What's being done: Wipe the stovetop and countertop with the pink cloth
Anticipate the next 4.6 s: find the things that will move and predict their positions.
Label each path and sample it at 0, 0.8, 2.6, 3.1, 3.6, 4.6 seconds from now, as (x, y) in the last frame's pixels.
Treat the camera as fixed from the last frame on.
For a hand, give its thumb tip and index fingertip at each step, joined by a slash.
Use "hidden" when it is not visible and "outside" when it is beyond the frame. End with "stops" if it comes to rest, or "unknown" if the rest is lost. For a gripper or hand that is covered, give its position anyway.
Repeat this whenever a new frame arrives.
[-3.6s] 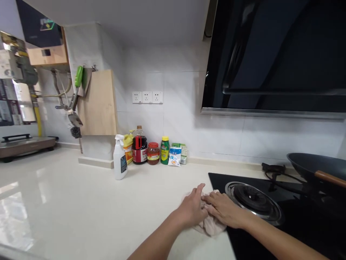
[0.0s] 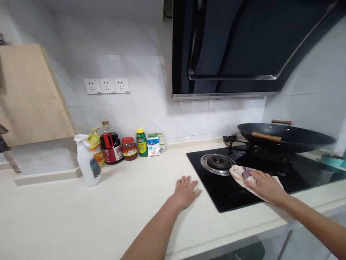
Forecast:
pink cloth with purple print: (251, 181) (224, 193) (237, 158) (241, 162) (242, 177) (200, 167)
right hand: (246, 181)/(246, 175) (221, 198)/(217, 187) (226, 154)/(228, 153) (230, 159)/(231, 158) (229, 178)/(230, 173) (194, 167)/(196, 164)

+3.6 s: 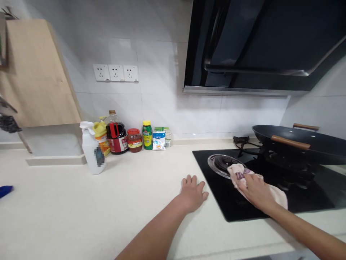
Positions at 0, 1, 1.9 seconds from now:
pink cloth with purple print: (254, 184) (207, 167) (203, 152)
right hand: (239, 183)/(240, 177) (201, 167)/(203, 164) (197, 151)/(201, 150)

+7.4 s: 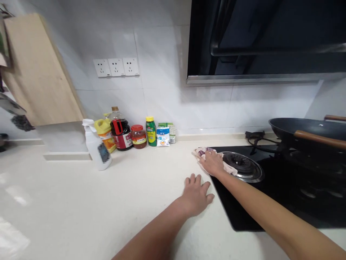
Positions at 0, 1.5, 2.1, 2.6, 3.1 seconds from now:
pink cloth with purple print: (212, 160) (222, 176) (268, 181) (272, 187) (216, 181)
left hand: (213, 194)/(208, 186) (214, 195)/(209, 185) (213, 194)/(209, 185) (214, 194)/(209, 186) (195, 173)/(195, 163)
right hand: (202, 159)/(206, 155) (213, 178)/(212, 169) (257, 177)/(255, 170) (254, 184)/(255, 179) (203, 181)/(200, 173)

